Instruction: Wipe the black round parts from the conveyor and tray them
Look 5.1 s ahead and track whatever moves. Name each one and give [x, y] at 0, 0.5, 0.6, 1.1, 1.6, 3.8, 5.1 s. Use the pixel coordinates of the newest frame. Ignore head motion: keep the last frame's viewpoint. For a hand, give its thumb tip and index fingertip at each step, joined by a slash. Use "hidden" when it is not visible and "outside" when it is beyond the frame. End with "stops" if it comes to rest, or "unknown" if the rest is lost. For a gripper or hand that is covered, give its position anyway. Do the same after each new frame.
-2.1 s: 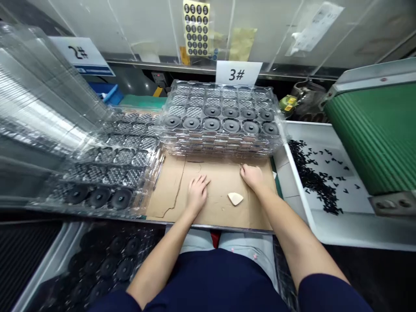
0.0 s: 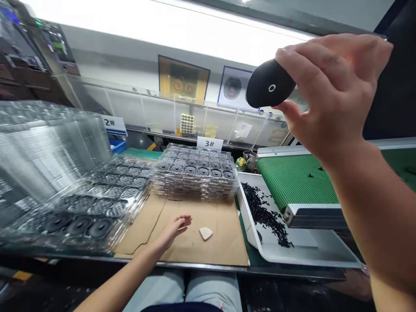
black round plastic part: [270, 85] [187, 237] [183, 255] [176, 243] [163, 231] hidden [174, 230]
cream wedge sponge: [206, 233] hidden hidden hidden [193, 248] hidden [172, 214]
left hand: [187, 217]/[190, 217] [157, 228]/[198, 219] [164, 233]/[199, 241] [165, 240]/[184, 236] [158, 226]/[162, 224] unknown
right hand: [282, 91]/[274, 50] [201, 229]/[165, 225] [196, 247]/[157, 244] [199, 236]/[185, 223] [192, 246]/[190, 242] [178, 220]/[172, 217] [182, 218]/[176, 214]

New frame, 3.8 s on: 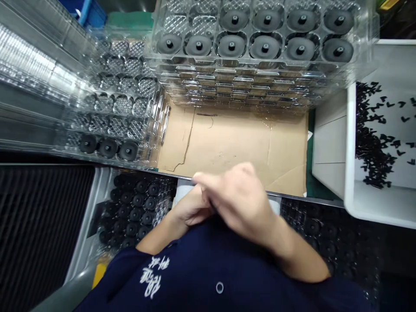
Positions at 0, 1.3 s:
right hand: [221, 181]/[207, 171] [228, 176]/[214, 163]

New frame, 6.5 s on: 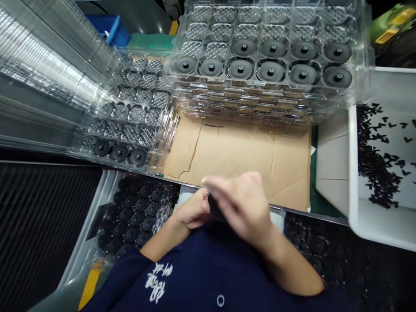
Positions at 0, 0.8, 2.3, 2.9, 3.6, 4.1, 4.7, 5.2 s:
black round plastic part: hidden [223, 196] [218, 206] [220, 199] [220, 200] [221, 196] [228, 195] [228, 207]
cream wedge sponge: [205, 180] [256, 172] stops
right hand: [227, 186]/[216, 175] [238, 206]/[241, 177] [228, 217]/[227, 191] [226, 210]/[226, 187] [227, 210]/[227, 186] [232, 201]/[229, 186] [243, 190]/[240, 181] [239, 218]/[235, 205]

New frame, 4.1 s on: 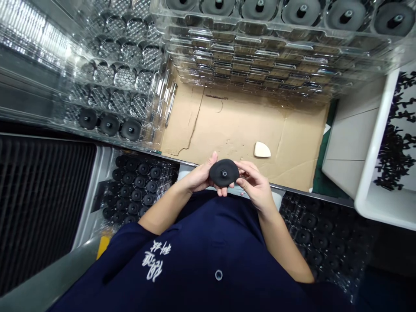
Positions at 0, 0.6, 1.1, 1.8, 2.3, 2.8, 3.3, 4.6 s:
black round plastic part: [224, 173] [232, 172] [233, 184] [237, 213] [245, 244] [267, 284] [264, 275] [255, 200]
left hand: [215, 150]/[237, 177] [229, 184]/[233, 151] [237, 208]/[230, 155] [238, 238]/[246, 169] [242, 268]/[258, 205] [255, 296]/[287, 261] [256, 293]/[288, 268] [249, 222]/[262, 173]
right hand: [236, 179]/[234, 163] [249, 168]/[245, 158] [244, 195]/[241, 182] [246, 224]/[244, 216] [259, 254]/[254, 245] [287, 310]/[281, 308] [275, 285]/[272, 284] [282, 196]/[275, 193]

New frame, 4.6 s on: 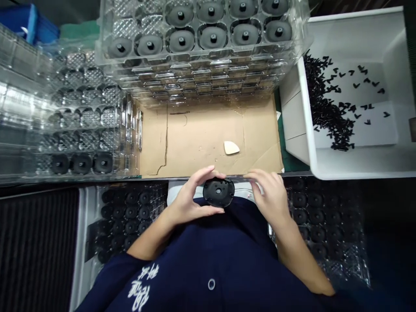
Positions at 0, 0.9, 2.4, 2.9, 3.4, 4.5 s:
black round plastic part: [218, 192] [348, 288] hidden hidden hidden hidden
left hand: [222, 214]/[215, 166] [259, 202]/[258, 191] [240, 232]/[244, 208] [241, 225]/[248, 207] [236, 213]/[245, 201] [201, 169]/[198, 162]
right hand: [250, 182]/[245, 182] [344, 270]/[348, 272] unknown

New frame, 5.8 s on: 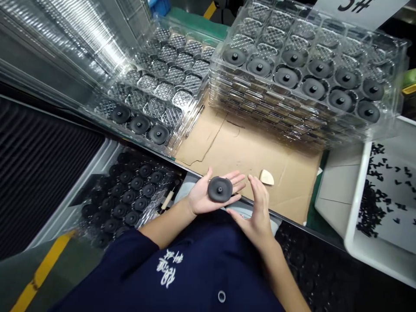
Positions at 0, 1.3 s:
left hand: [216, 168]/[239, 172] [238, 198]/[240, 176]
right hand: [229, 207]/[252, 181] [236, 205]/[264, 176]

